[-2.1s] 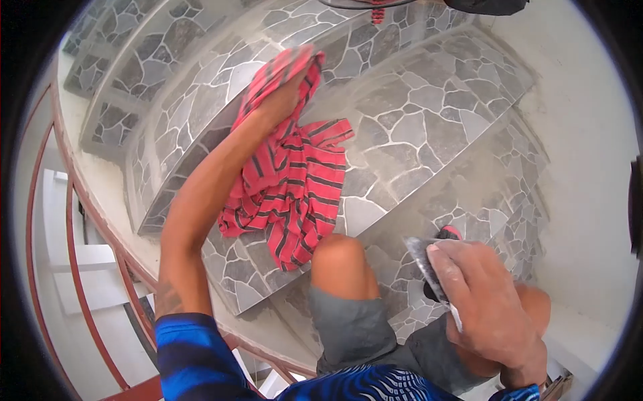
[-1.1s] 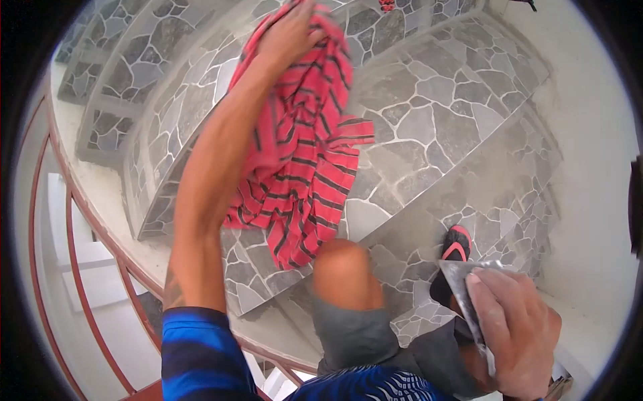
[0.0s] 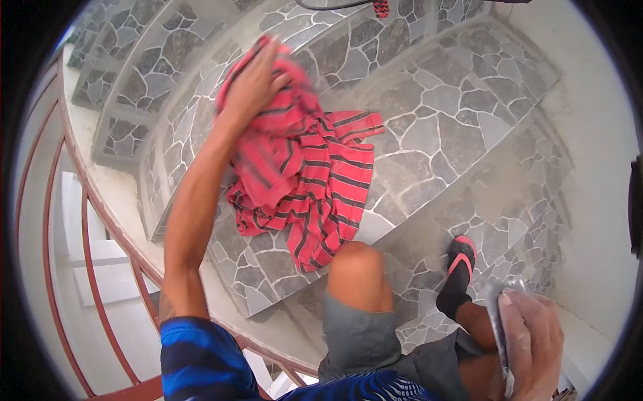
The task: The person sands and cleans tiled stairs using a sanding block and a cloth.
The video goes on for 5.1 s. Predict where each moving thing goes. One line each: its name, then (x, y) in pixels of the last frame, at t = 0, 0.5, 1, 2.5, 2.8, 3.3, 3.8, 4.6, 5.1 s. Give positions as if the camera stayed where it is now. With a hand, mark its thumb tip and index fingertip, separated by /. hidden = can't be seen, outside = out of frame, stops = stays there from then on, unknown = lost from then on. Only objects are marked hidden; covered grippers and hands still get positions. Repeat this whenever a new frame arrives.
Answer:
red striped cloth: (298, 165) (291, 165) (293, 167) (275, 169) stops
dark sandpaper sanding block: (501, 321) (517, 307) (507, 308) (321, 71) (315, 78) (317, 75) (323, 75) (326, 72) (325, 70)
left hand: (287, 75)/(277, 39) (253, 106)/(237, 75) (261, 97)/(252, 64) (223, 128)/(211, 98) stops
right hand: (499, 345)/(508, 299) (513, 327)/(520, 278) (504, 329)/(510, 281) (323, 70)/(326, 65) (320, 72)/(323, 68) (323, 66)/(326, 62) (326, 67)/(329, 63) (325, 70)/(328, 68) (319, 71)/(322, 68)

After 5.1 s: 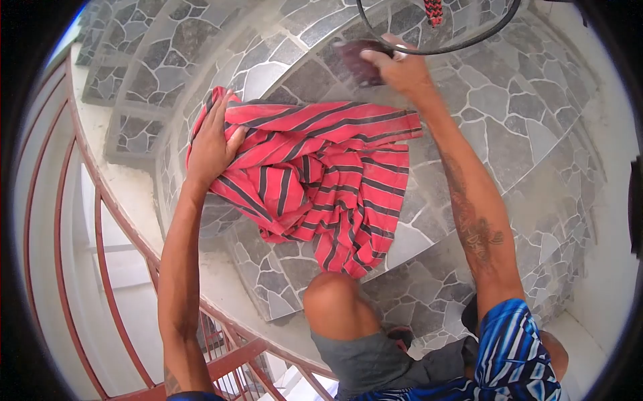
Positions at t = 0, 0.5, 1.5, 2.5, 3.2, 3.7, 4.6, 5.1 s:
red striped cloth: (306, 172) (303, 173) (303, 174) (299, 176) (298, 178) (300, 178) (301, 178) (332, 156)
dark sandpaper sanding block: (362, 60) (330, 85) (313, 80) (314, 72) (299, 103) (300, 88) (351, 51) (463, 138)
left hand: (242, 128)/(227, 92) (243, 128)/(229, 92) (242, 128)/(229, 92) (244, 128)/(228, 93) (244, 127)/(228, 92) (245, 128)/(229, 92) (244, 128)/(227, 92) (327, 59)/(302, 21)
right hand: (355, 61)/(357, 57) (336, 80)/(336, 76) (309, 88)/(313, 62) (315, 92)/(316, 60) (309, 103)/(306, 73) (308, 97)/(306, 66) (348, 62)/(357, 29) (471, 131)/(474, 123)

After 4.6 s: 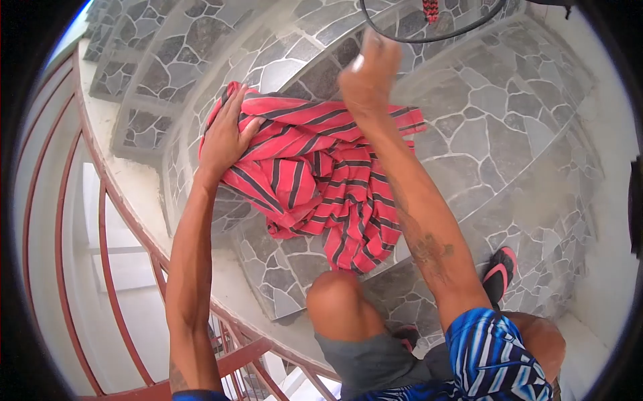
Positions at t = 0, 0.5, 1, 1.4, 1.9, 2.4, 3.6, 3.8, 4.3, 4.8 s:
red striped cloth: (313, 170) (344, 149) (347, 150) (345, 153) (351, 145) (351, 149) (338, 164) stops
dark sandpaper sanding block: (364, 50) (466, 133) (469, 147) (467, 147) stops
left hand: (260, 120)/(243, 86) (341, 58)/(318, 21) (333, 55)/(327, 24) (324, 61)/(315, 25) (343, 50)/(341, 12) (331, 59)/(331, 19) (323, 61)/(317, 26) (326, 59)/(303, 25) (327, 55)/(316, 24) (319, 53)/(316, 30)
right hand: (360, 61)/(370, 30) (473, 126)/(476, 119) (473, 148)/(469, 152) (472, 147)/(467, 153) (472, 150)/(469, 149) (472, 147)/(468, 149) (470, 150)/(468, 149) (466, 150)/(465, 151) (467, 154)/(465, 153) (466, 154)/(464, 158)

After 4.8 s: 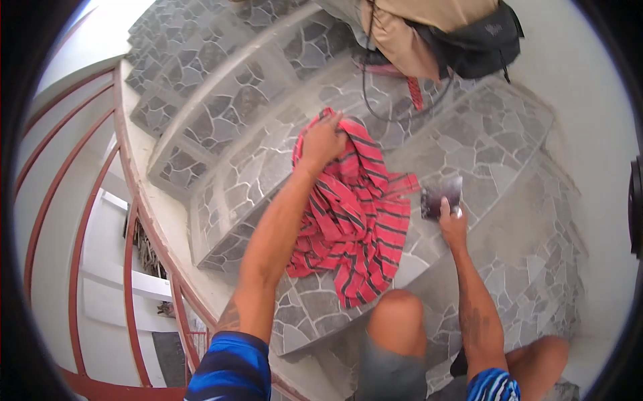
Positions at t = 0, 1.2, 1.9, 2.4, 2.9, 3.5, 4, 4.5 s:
red striped cloth: (349, 211) (345, 237) (344, 237) (344, 241) (334, 266) (318, 280) stops
dark sandpaper sanding block: (441, 197) (440, 193) (441, 193) (441, 193) (443, 192) (416, 171) (367, 157) (371, 162)
left hand: (339, 131)/(337, 115) (331, 203)/(342, 189) (370, 174)/(391, 157) (365, 179)/(379, 161) (337, 215)/(355, 190) (334, 250)/(333, 229) stops
right hand: (443, 201)/(443, 205) (441, 197)/(442, 197) (441, 195)/(441, 194) (441, 196)/(442, 192) (443, 195)/(443, 194) (419, 182)/(417, 171) (377, 163)/(365, 161) (385, 166)/(371, 165)

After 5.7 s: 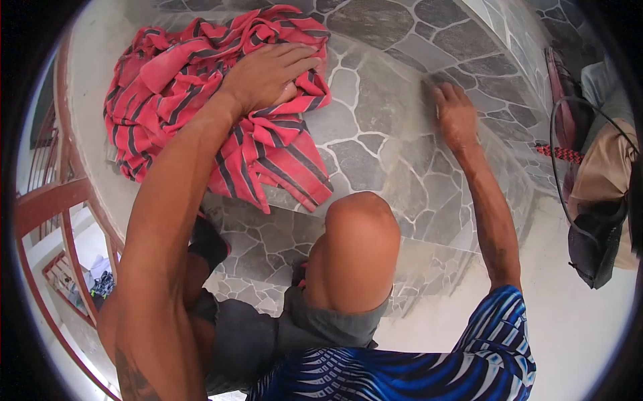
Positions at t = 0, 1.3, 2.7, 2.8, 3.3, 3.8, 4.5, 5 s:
dark sandpaper sanding block: (437, 85) (441, 81) (442, 79) (437, 82) (443, 78) (427, 75) (419, 73) (413, 66)
right hand: (444, 105)/(432, 84) (443, 98)/(434, 79) (442, 97)/(435, 81) (444, 96)/(438, 78) (444, 100)/(437, 82) (429, 92)/(424, 73) (424, 90)/(416, 72) (415, 85)/(413, 68)

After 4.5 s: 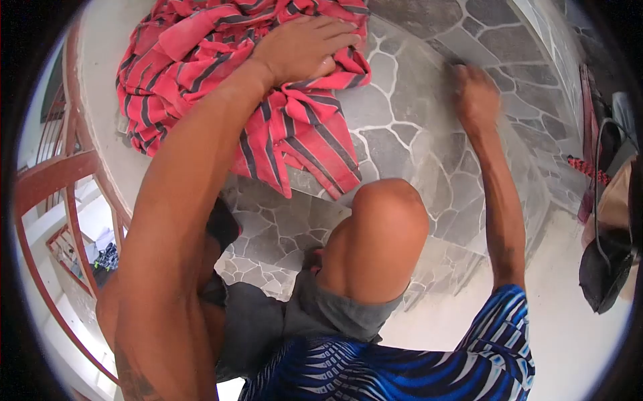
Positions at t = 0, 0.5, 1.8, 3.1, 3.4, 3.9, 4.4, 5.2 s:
dark sandpaper sanding block: (457, 68) (452, 60) (427, 47) (432, 40) (451, 56) (465, 76) (462, 85) (492, 97)
right hand: (460, 86)/(455, 67) (453, 80)/(453, 62) (431, 61)/(432, 50) (430, 60)/(428, 45) (453, 73)/(448, 60) (471, 91)/(466, 77) (468, 99)/(464, 82) (483, 105)/(477, 87)

